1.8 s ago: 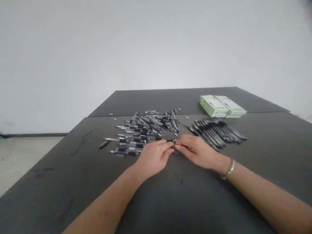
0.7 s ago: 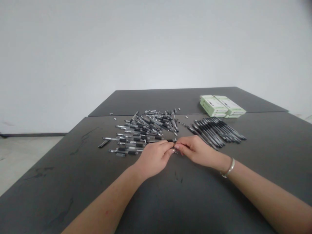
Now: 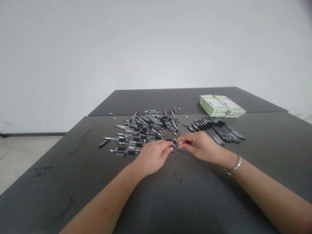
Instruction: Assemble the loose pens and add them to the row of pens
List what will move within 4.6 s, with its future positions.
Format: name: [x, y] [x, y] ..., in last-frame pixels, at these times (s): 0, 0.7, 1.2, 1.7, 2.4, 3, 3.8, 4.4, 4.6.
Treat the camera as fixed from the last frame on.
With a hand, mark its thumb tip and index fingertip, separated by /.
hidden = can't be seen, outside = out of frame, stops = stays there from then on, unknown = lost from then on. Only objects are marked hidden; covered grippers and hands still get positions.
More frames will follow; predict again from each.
left hand: [171, 148]/[174, 146] [174, 149]/[174, 150] [172, 148]/[174, 147] [173, 149]/[175, 148] [173, 149]/[174, 149] [172, 146]/[172, 149] [170, 147]/[171, 150] [170, 146]/[170, 149] [169, 147]/[168, 154]
right hand: [181, 146]/[176, 144] [177, 146]/[178, 150] [179, 146]/[178, 150] [178, 148]/[178, 149] [178, 148]/[178, 150] [177, 145]/[183, 152] [178, 148]/[180, 152] [175, 143]/[181, 153] [177, 150]/[178, 152]

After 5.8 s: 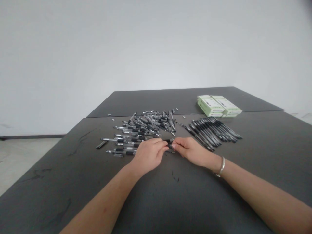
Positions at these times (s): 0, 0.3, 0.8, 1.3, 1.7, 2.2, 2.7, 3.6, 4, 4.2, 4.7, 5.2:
left hand: [167, 147]/[168, 147] [168, 147]/[168, 146] [164, 148]/[171, 142] [164, 152]/[170, 149] [163, 152]/[169, 147] [164, 151]/[168, 150] [165, 154]/[170, 151] [166, 157]/[171, 154] [167, 157]/[171, 153] [166, 157]/[170, 154] [167, 158]/[171, 154] [166, 149]/[169, 148]
right hand: [172, 146]/[178, 153] [170, 144]/[177, 151] [172, 136]/[176, 144] [158, 129]/[156, 129] [157, 131]/[158, 131] [154, 130]/[155, 131] [159, 131]/[161, 132] [159, 138]/[159, 138] [158, 139]/[158, 139] [154, 134]/[151, 133] [155, 133]/[154, 134] [167, 134]/[167, 133]

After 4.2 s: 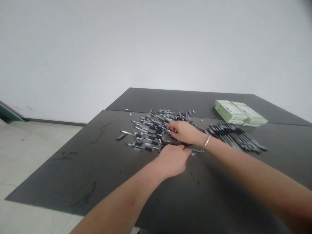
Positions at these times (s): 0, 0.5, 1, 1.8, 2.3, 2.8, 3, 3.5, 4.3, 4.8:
clear pen with black grip: hidden hidden hidden [190, 143] [191, 143] [191, 145] [190, 145] [190, 145] [216, 139] hidden
clear pen cap with black clip: hidden hidden [188, 132] [203, 140] [202, 141] [200, 144] [199, 143] [198, 144] [218, 124] hidden
left hand: [185, 157]/[188, 155] [186, 158]/[189, 155] [186, 149]/[188, 148] [187, 143]/[191, 141] [188, 144]/[192, 142] [188, 148]/[193, 142] [187, 148]/[192, 142] [186, 148]/[192, 145] [187, 147]/[190, 133] [184, 146]/[189, 134]
right hand: [172, 133]/[169, 132] [172, 132]/[170, 133] [189, 134]/[188, 133] [202, 143]/[196, 140] [200, 144]/[195, 141] [198, 147]/[194, 145] [198, 146]/[195, 145] [197, 147]/[194, 146] [213, 124]/[215, 131] [207, 136]/[212, 137]

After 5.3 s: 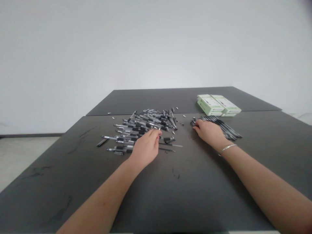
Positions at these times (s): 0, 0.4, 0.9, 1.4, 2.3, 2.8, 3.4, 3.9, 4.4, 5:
clear pen barrel with black grip: [166, 139] [166, 141] [165, 141] [158, 136] [164, 130] [167, 130] [166, 128] stops
black ink refill: [168, 145] [168, 145] [168, 145] [168, 145] [168, 145] [167, 144] [164, 157] [159, 176] [150, 186] [175, 151]
left hand: [156, 139]/[161, 136] [159, 143]/[162, 143] [157, 140]/[161, 137] [155, 140]/[159, 138] [158, 135]/[161, 133] stops
right hand: [195, 127]/[198, 127] [197, 126]/[200, 125] [173, 141]/[169, 139] [176, 142]/[176, 142] [177, 143]/[176, 143] [181, 149]/[180, 151] [186, 146]/[185, 146] [167, 174]/[156, 169] [158, 194]/[150, 187] [183, 155]/[178, 155]

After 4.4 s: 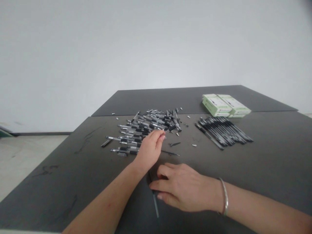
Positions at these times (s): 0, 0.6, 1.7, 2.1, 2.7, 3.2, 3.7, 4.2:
clear pen barrel with black grip: [168, 131] [168, 130] [172, 133] [172, 134] [173, 134] [173, 134] stops
black ink refill: [154, 193] [178, 156] [202, 119] [202, 120] [181, 130] hidden hidden hidden
silver cone pen tip: [195, 146] [195, 146] [195, 146] [195, 146] [195, 146] [193, 138] [192, 132] [192, 129]
left hand: [163, 137]/[166, 135] [163, 137]/[166, 135] [165, 139]/[169, 137] [166, 140]/[170, 138] [166, 141]/[169, 138] [166, 141]/[169, 137] [167, 141]/[170, 138] [168, 142]/[171, 139]
right hand: [161, 199]/[153, 191] [187, 158]/[182, 158] [210, 116]/[205, 117] [208, 117]/[202, 119] [193, 128]/[187, 127] [196, 144]/[195, 145] [192, 135]/[192, 135] [193, 129]/[192, 128]

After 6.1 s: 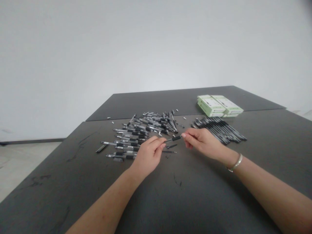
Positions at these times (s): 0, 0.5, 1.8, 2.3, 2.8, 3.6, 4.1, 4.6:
clear pen barrel with black grip: [172, 139] [171, 140] [172, 142] [171, 142] [171, 141] [171, 141] [150, 134] [153, 144]
silver cone pen tip: [182, 136] [182, 138] [181, 139] [181, 139] [182, 138] [181, 139] [173, 147] [163, 157]
left hand: [164, 144]/[169, 142] [163, 144]/[167, 142] [163, 145]/[167, 146] [163, 145]/[168, 144] [163, 145]/[167, 143] [163, 145]/[168, 143] [154, 133]/[150, 133] [144, 126]/[146, 133]
right hand: [184, 136]/[187, 146] [183, 138]/[185, 144] [182, 140]/[184, 147] [180, 136]/[185, 149] [181, 139]/[182, 142] [181, 139]/[185, 145] [176, 131]/[177, 135] [174, 131]/[175, 133]

